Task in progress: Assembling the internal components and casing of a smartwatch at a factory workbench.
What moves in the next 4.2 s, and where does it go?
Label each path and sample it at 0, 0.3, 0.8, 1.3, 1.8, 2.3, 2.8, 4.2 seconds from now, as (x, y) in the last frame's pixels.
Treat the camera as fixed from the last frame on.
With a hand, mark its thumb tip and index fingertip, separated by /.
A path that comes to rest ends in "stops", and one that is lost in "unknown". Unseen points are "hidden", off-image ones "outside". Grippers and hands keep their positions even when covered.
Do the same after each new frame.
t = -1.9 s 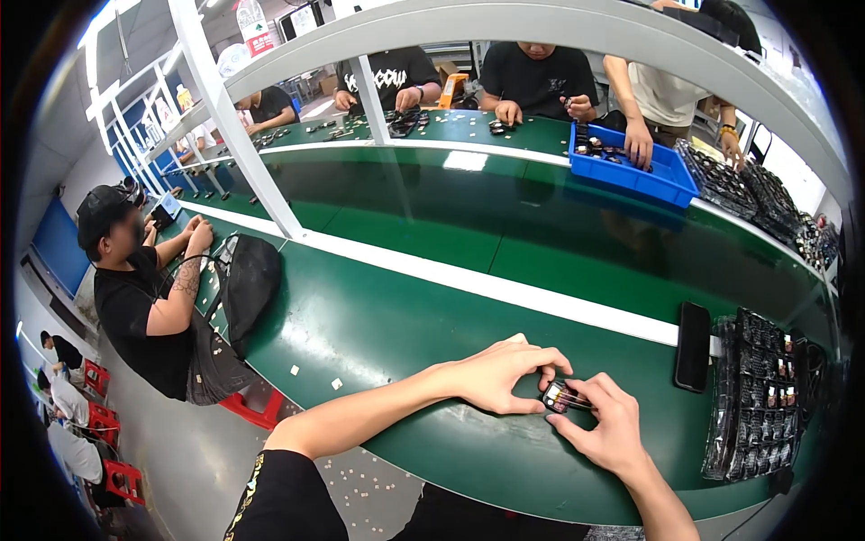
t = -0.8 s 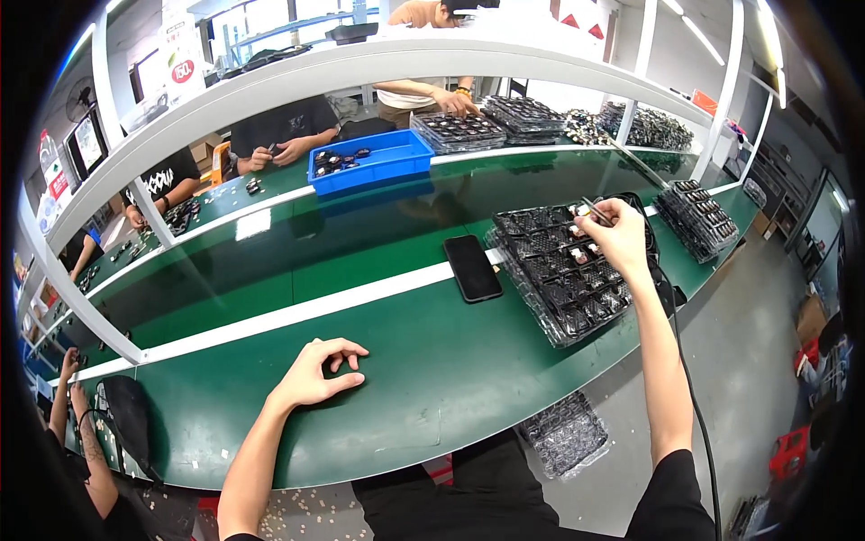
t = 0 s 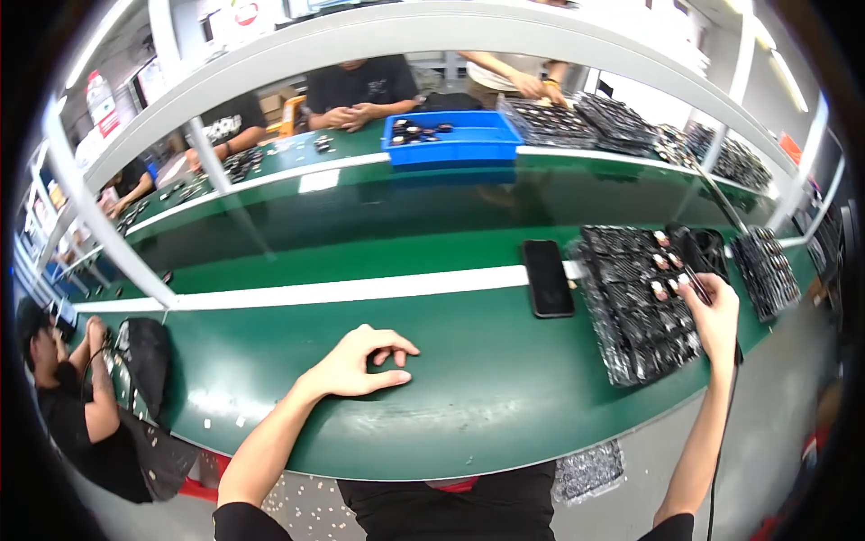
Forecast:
metal tweezers: (697, 284) (495, 342) (471, 335) (469, 335) (473, 337) (458, 344) (472, 343) (469, 338)
left hand: (406, 380)/(416, 356) (405, 364)/(405, 355) (416, 363)/(416, 360) (420, 359)/(419, 357) (421, 358)/(423, 356) (408, 363)/(407, 360) (418, 360)/(417, 356) unknown
right hand: (682, 289)/(691, 281) (482, 355)/(486, 337) (468, 340)/(480, 339) (456, 336)/(474, 337) (456, 337)/(473, 337) (448, 340)/(466, 341) (466, 345)/(480, 346) (459, 341)/(475, 342)

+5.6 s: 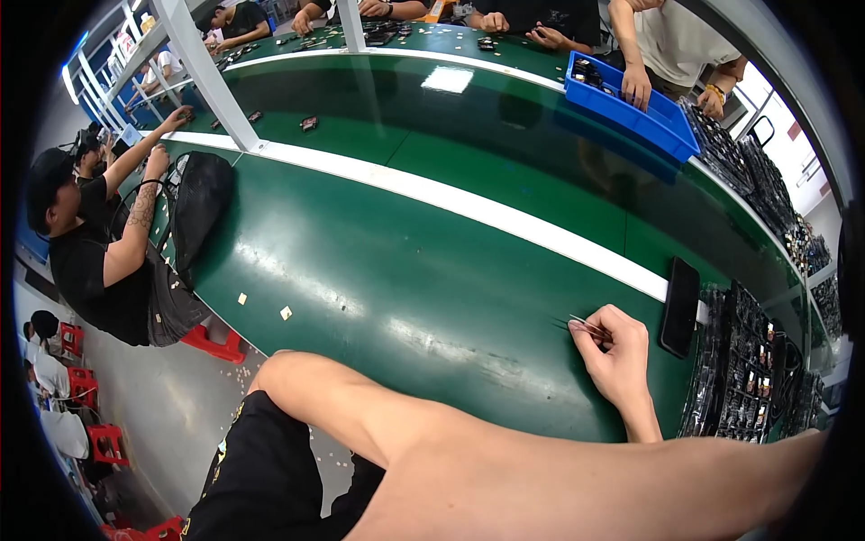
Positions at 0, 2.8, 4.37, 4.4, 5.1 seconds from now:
metal tweezers: (587, 329) (579, 326) (578, 333) (574, 335) (561, 337)
open black smartwatch case: (309, 123) (309, 123) (541, 322) stops
right hand: (576, 325)/(591, 335) (567, 328)/(583, 337) (574, 328)/(572, 327) (572, 331)/(570, 329) (560, 338)/(561, 336)

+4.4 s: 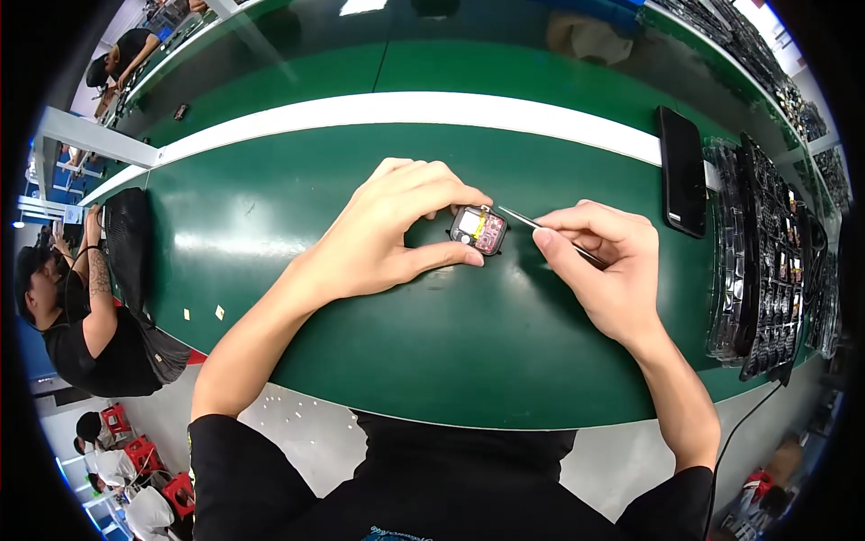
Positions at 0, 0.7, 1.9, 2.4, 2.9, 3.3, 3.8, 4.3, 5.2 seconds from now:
metal tweezers: (545, 231) (529, 236) (526, 239) (525, 245) (524, 244) (528, 247) (530, 242) (518, 243) (536, 254)
open black smartwatch case: (478, 230) (477, 234) (471, 235) (464, 242) (467, 240) (466, 243) (468, 236) (466, 247) (523, 244)
left hand: (468, 265)/(484, 204) (464, 267)/(486, 207) (459, 264)/(470, 208) (449, 279)/(471, 219) (452, 279)/(474, 219) (454, 277)/(471, 225) (453, 270)/(469, 217) (462, 285)/(476, 223) (438, 275)/(467, 227)
right hand: (539, 226)/(537, 224) (527, 239)/(527, 235) (526, 243)/(520, 227) (528, 247)/(522, 238) (526, 247)/(522, 239) (529, 250)/(523, 244) (530, 244)/(523, 237) (504, 254)/(503, 220) (514, 279)/(541, 227)

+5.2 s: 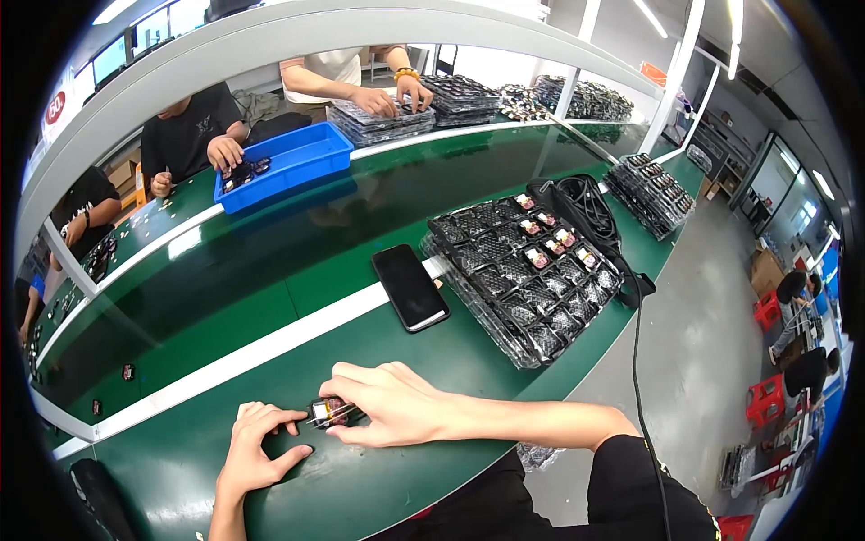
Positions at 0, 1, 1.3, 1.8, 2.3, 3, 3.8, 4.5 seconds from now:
metal tweezers: (338, 413) (564, 265) (390, 379) (354, 385) (345, 364) (347, 395) (350, 409) (344, 413)
open black smartwatch case: (328, 411) (515, 303) (561, 271) stops
open black smartwatch case: (128, 372) (128, 372) (128, 372) (142, 366) (292, 420) (275, 424) (285, 424) (285, 429)
left hand: (309, 455)/(304, 419) (313, 447)/(308, 424) (294, 410)/(288, 392) (157, 354)/(138, 348) (313, 447)/(300, 397) (313, 442)/(301, 405) (323, 449)/(308, 406) (320, 453)/(307, 414)
right hand: (336, 433)/(331, 397) (542, 268)/(550, 256) (379, 396)/(370, 367) (350, 395)/(344, 380) (333, 374)/(330, 362) (346, 400)/(336, 393) (349, 413)/(340, 407) (345, 415)/(332, 407)

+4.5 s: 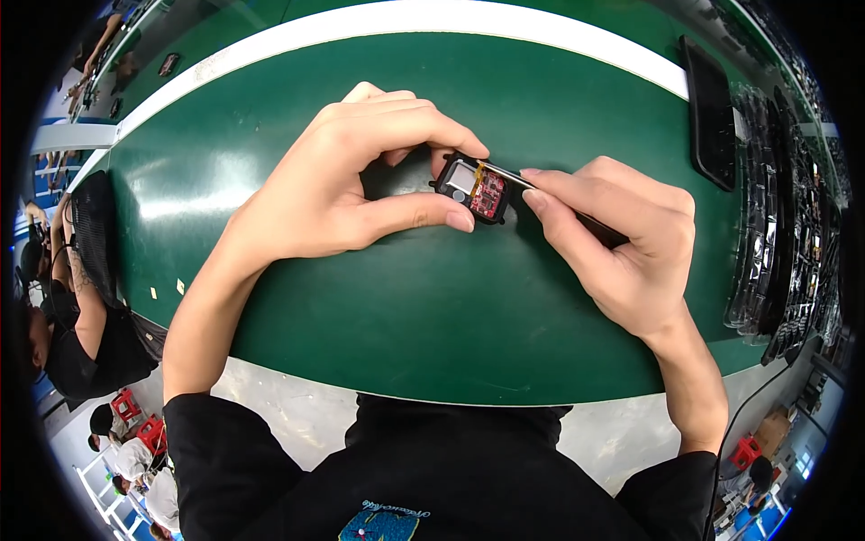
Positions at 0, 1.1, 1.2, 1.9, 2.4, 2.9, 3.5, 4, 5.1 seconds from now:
metal tweezers: (546, 196) (549, 202) (549, 202) (548, 207) (547, 211) (558, 198) (567, 187) (519, 195) (811, 157)
open black smartwatch case: (473, 187) (471, 201) (469, 204) (479, 207) (488, 217) (480, 197) (432, 260) (455, 298) (830, 182)
open black smartwatch case: (168, 64) (168, 64) (168, 64) (168, 64) (168, 64) (168, 64) (168, 64) (168, 64) (269, 22)
left hand: (448, 231)/(474, 155) (445, 239)/(471, 169) (444, 240)/(471, 168) (447, 232)/(470, 173) (449, 235)/(474, 178) (453, 231)/(480, 165) (480, 241)/(490, 171) (460, 233)/(502, 158) (272, 21)/(265, 2)

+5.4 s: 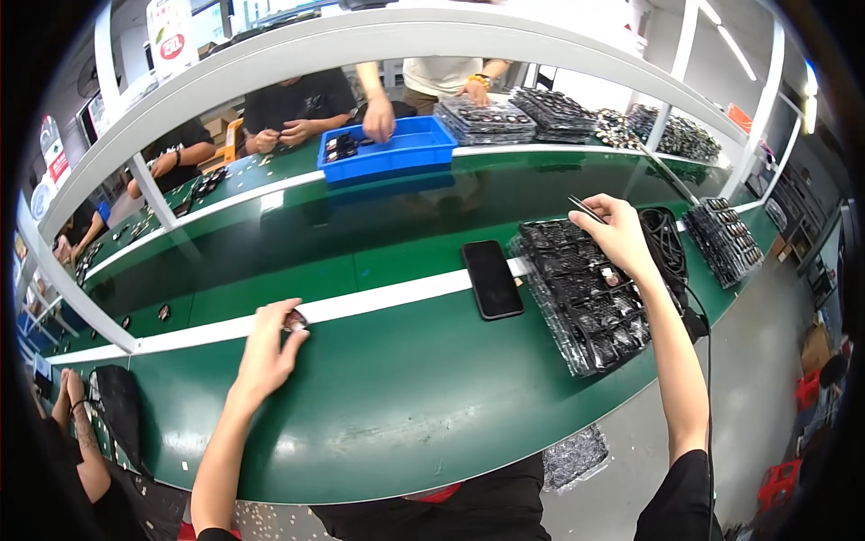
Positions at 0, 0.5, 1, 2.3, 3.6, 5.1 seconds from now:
metal tweezers: (588, 211) (411, 345) (416, 377) (407, 377) (407, 381) (395, 380)
open black smartwatch case: (293, 321) (366, 372) (377, 387) (375, 382) (372, 391) (376, 389)
left hand: (300, 336)/(295, 305) (370, 399)/(360, 340) (376, 409)/(375, 370) (373, 404)/(370, 371) (369, 413)/(371, 378) (373, 416)/(377, 365)
right hand: (572, 216)/(580, 213) (406, 351)/(401, 343) (407, 379)/(400, 371) (407, 382)/(398, 369) (403, 385)/(397, 378) (391, 407)/(383, 374)

